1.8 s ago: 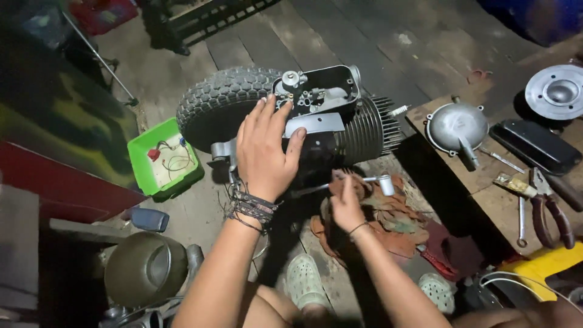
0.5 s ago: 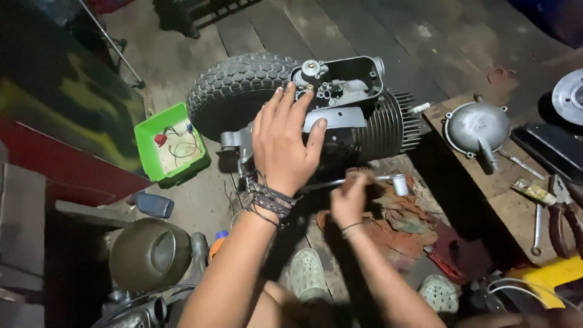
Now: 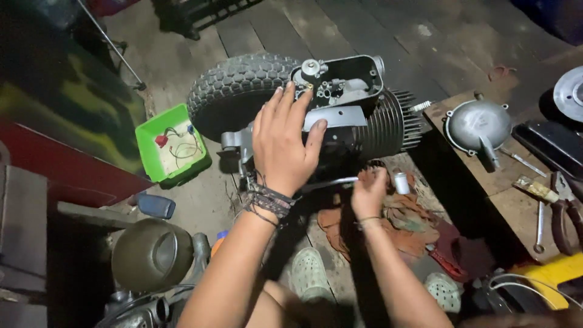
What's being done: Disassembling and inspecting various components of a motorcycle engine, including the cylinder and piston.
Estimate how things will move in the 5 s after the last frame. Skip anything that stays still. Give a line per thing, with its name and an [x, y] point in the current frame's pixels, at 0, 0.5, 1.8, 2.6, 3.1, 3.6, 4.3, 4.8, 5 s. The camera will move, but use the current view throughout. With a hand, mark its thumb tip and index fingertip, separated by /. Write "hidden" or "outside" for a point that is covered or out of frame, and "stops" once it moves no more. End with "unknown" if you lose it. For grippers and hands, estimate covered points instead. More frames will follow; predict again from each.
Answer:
dirty orange rag: [390, 217] [381, 220] [390, 219] [388, 220] [388, 223] [375, 223] [389, 218] [392, 220] [380, 222]
right hand: [360, 180]/[369, 176] [370, 183]/[380, 167] [347, 188]/[364, 173] [321, 199]/[328, 190] [322, 197]/[341, 182] [364, 189]/[380, 171] [339, 195]/[361, 178] [342, 196]/[352, 198] [367, 191]/[378, 194]

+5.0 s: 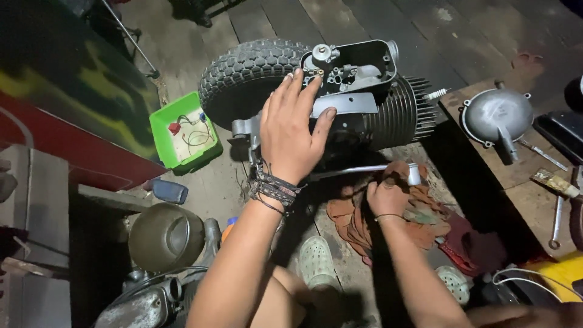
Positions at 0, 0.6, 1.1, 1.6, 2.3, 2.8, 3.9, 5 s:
dirty orange rag: [387, 213] [395, 214] [404, 211] [403, 213] [396, 208] [392, 217] [401, 212] [398, 212]
right hand: [375, 182]/[387, 185] [370, 190]/[382, 172] [345, 191]/[351, 176] [367, 187]/[379, 162] [351, 166]/[386, 157] [309, 209]/[310, 186] [329, 184]/[333, 181] [374, 173]/[377, 164]

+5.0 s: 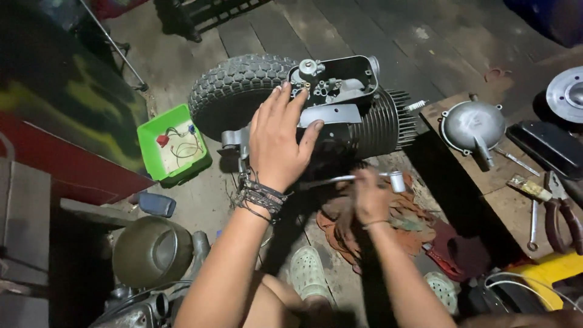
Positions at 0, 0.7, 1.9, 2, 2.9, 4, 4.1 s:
dirty orange rag: [383, 219] [386, 218] [390, 223] [393, 225] [369, 220] stops
right hand: [358, 182]/[361, 172] [365, 186]/[371, 170] [354, 198]/[390, 183] [348, 206]/[381, 181] [398, 164]/[398, 177] [402, 170]/[393, 189] [411, 172]/[399, 177]

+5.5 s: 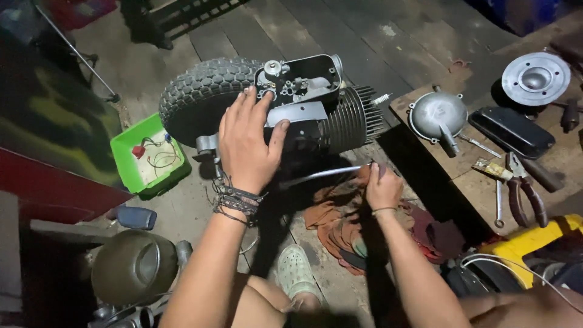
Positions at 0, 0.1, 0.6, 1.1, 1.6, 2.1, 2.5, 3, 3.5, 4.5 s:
dirty orange rag: [351, 219] [349, 217] [353, 212] [350, 222] [354, 215] [346, 219] [359, 206] [363, 220] [366, 213] [370, 206]
right hand: [375, 163]/[374, 179] [378, 163]/[377, 175] [396, 195]/[396, 189] [358, 161]/[360, 164] [397, 161]/[388, 158] [376, 154]/[366, 161] [350, 190]/[355, 175] [291, 209]/[292, 196] [356, 181]/[356, 182] [327, 182]/[331, 173]

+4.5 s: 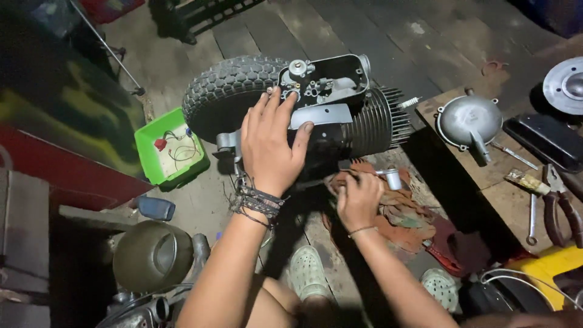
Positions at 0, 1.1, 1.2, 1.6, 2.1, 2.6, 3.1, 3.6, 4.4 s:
dirty orange rag: [387, 213] [363, 223] [364, 223] [360, 222] [364, 219] [361, 221] [382, 225] [406, 225] [379, 223]
left hand: [313, 123]/[295, 93] [313, 124]/[301, 95] [313, 124]/[300, 95] [309, 125]/[297, 95] [308, 126]/[297, 97] [311, 127]/[299, 95] [314, 130]/[297, 92] [387, 233]/[379, 225] [361, 168]/[372, 176]
right hand: [342, 186]/[347, 177] [383, 175]/[380, 168] [382, 172]/[380, 168] [338, 179]/[341, 181] [380, 175]/[383, 172] [336, 182]/[336, 181] [412, 172]/[415, 169] [427, 227]/[428, 233] [379, 164]/[385, 178]

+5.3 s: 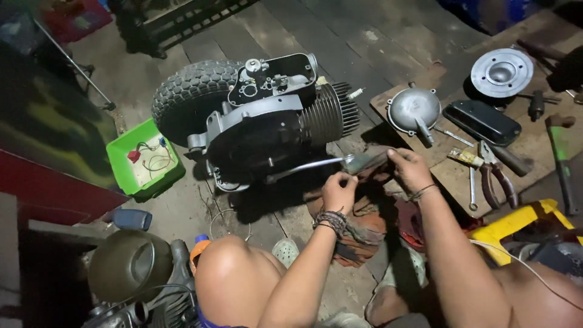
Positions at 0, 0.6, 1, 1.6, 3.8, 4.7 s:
dirty orange rag: [357, 214] [357, 215] [369, 205] [363, 207] [364, 217] [366, 212]
left hand: [355, 177]/[352, 181] [309, 178]/[315, 189] [358, 162]/[357, 153] [350, 166]/[353, 156] [314, 186]/[355, 182] [364, 185]/[361, 186]
right hand: [387, 153]/[390, 157] [419, 139]/[402, 143] [402, 151]/[396, 151] [390, 153]/[384, 154] [373, 193]/[368, 196] [391, 182]/[381, 187]

